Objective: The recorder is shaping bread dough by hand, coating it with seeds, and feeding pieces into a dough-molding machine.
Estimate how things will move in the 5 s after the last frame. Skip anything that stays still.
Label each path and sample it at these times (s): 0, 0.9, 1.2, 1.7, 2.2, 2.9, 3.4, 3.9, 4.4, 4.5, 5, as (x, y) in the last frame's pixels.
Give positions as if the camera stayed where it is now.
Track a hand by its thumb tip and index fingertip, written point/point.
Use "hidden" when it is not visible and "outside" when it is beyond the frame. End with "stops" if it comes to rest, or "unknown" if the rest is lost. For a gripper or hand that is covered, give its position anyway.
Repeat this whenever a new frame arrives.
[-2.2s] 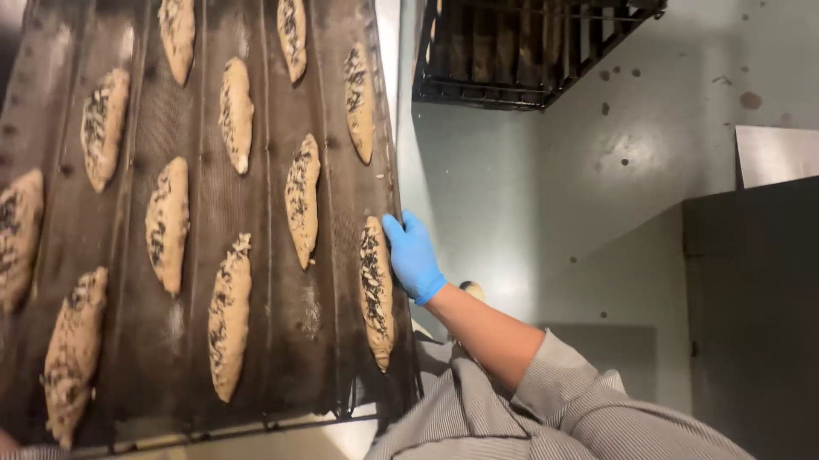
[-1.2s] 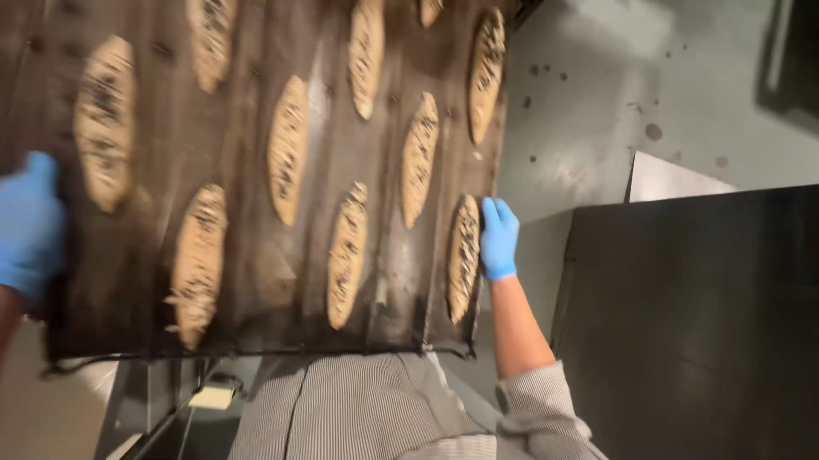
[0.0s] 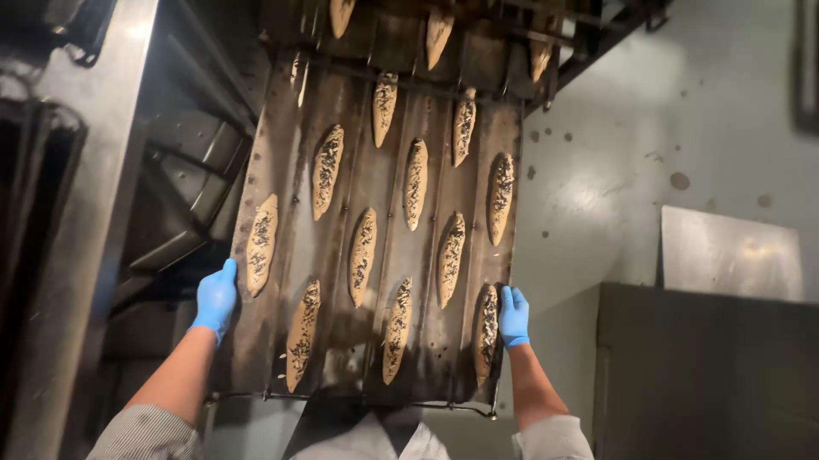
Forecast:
dark grooved baking tray of seeded loaves: (381, 224) (545, 163) (545, 163) hidden hidden hidden hidden hidden hidden hidden hidden
left hand: (231, 261)/(237, 278) (488, 340)/(479, 333) (540, 422)/(535, 419) outside outside outside outside outside outside outside outside
right hand: (504, 288)/(498, 293) (576, 227)/(567, 226) (537, 213)/(526, 211) (448, 439)/(434, 433) outside outside outside outside outside outside outside

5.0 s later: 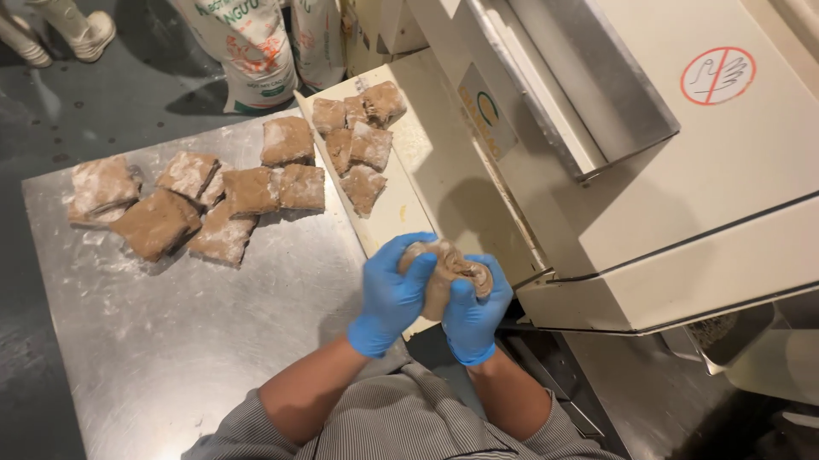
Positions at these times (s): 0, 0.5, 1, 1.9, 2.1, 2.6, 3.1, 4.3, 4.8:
brown dough piece: (444, 275) (451, 255) (563, 95) hidden hidden hidden hidden hidden (365, 216)
brown dough piece: (223, 235) (223, 235) (221, 238) (359, 248) (359, 268) (400, 367) (405, 320) (408, 286) (570, 47)
left hand: (433, 256)/(427, 239) (354, 239)/(354, 214) (210, 255)/(221, 246) (347, 265)/(339, 245) (344, 267)/(327, 240) (371, 354)/(400, 328) (404, 342)/(404, 281) (359, 255)/(361, 234) (301, 189)/(287, 162)
right hand: (462, 285)/(460, 267) (451, 239)/(453, 226) (571, 72)/(584, 49) (385, 240)/(379, 221) (386, 251)/(393, 215) (430, 325)/(405, 323) (394, 304)/(404, 297) (405, 283)/(405, 261) (576, 59)/(581, 34)

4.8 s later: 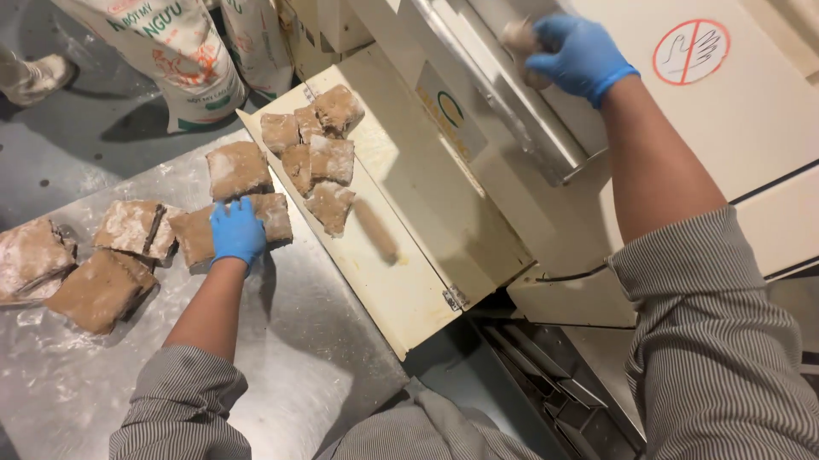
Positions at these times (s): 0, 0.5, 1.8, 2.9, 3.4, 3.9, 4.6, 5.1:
brown dough piece: (525, 49) (370, 299) stops
brown dough piece: (266, 218) (272, 234) outside (396, 346) (432, 291) (512, 74) stops
brown dough piece: (198, 235) (198, 235) (198, 235) (198, 235) (198, 235) (198, 235) (180, 248) (235, 360)
left hand: (263, 223)/(242, 196) (262, 234)/(255, 221) (268, 426)/(275, 365) (378, 332)/(378, 319) (362, 338)/(318, 283) (256, 381)/(236, 354) (239, 437)/(226, 416) (212, 355)/(195, 335)
right hand: (533, 61)/(534, 31) (507, 253)/(501, 218) (384, 409)/(317, 380) (420, 343)/(424, 323) (426, 285)/(424, 259) unknown

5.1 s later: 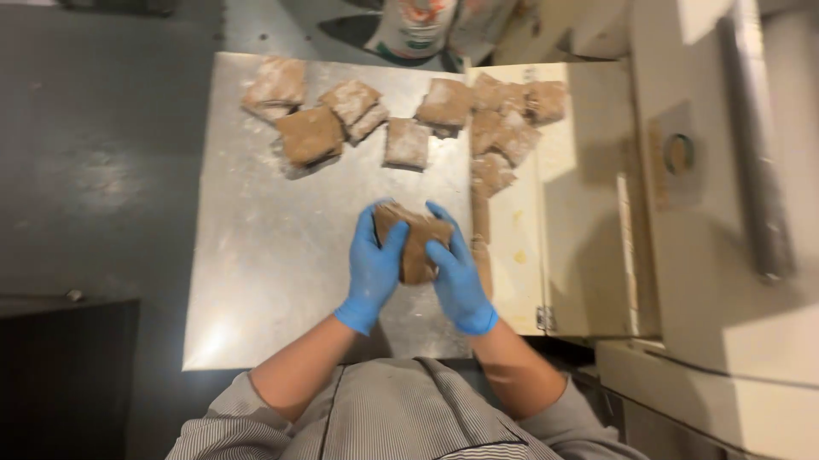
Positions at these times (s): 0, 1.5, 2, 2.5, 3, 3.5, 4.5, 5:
brown dough piece: (789, 153) (789, 153) (789, 153) (789, 153) (789, 153) (484, 204) (377, 328) (382, 311)
brown dough piece: (413, 240) (530, 282) (523, 308) (676, 246) (781, 159) stops
left hand: (398, 226)/(386, 205) (523, 311)/(527, 277) (535, 309)/(529, 291) (442, 278)/(442, 246) (363, 276)/(361, 254) (348, 301)/(347, 287) (374, 348)/(368, 308) (384, 319)/(375, 284)
right hand: (427, 247)/(432, 208) (586, 275)/(564, 254) (543, 312)/(548, 302) (706, 230)/(699, 220) unknown

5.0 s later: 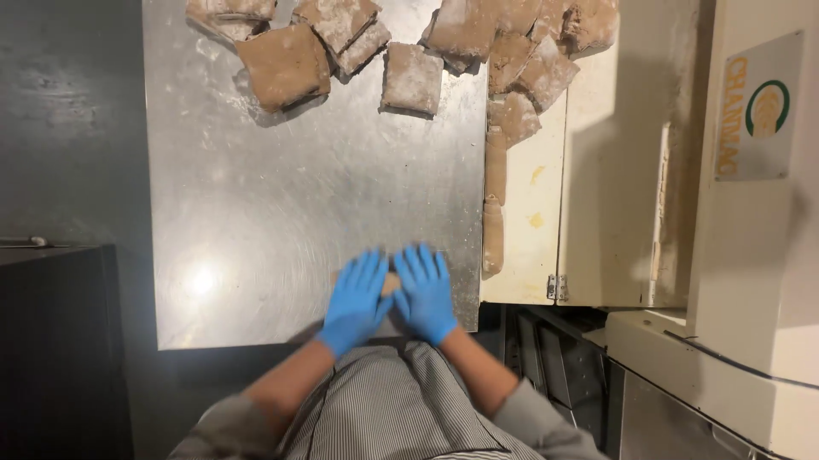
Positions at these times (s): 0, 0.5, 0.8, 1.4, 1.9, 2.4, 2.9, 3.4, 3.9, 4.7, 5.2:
brown dough piece: (390, 281) (397, 263) (396, 268) (457, 319) outside outside outside stops
brown dough piece: outside outside outside outside outside outside outside outside (547, 206) (408, 331) (413, 299)
left hand: (393, 292)/(382, 253) (390, 269)/(385, 223) (387, 293)/(391, 245) (465, 306)/(462, 319) outside outside outside (489, 438)/(485, 405) (452, 356)/(444, 327) (393, 298)/(389, 264) (405, 285)/(404, 251)
right hand: (394, 288)/(401, 254) (403, 260)/(421, 221) (400, 282)/(420, 242) (546, 391)/(569, 378) outside outside outside (547, 283)/(545, 270) (512, 186)/(523, 184) (405, 301)/(417, 266) (411, 264)/(428, 229)

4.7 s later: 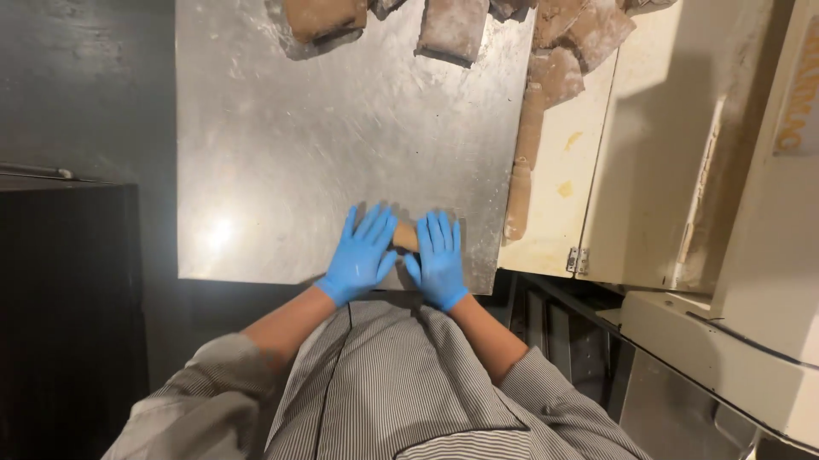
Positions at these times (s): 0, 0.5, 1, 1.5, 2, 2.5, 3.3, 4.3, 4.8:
brown dough piece: (404, 235) (414, 217) (421, 202) (433, 198) (482, 256) outside outside outside hidden
left hand: (395, 243)/(394, 208) (409, 230)/(411, 195) (410, 186)/(390, 147) (419, 220)/(411, 161) (469, 236)/(464, 219) outside outside outside (421, 401)/(410, 370)
right hand: (407, 247)/(423, 212) (417, 210)/(438, 175) (430, 190)/(461, 153) (449, 185)/(475, 152) (552, 356)/(575, 346) outside outside outside (542, 278)/(531, 273)

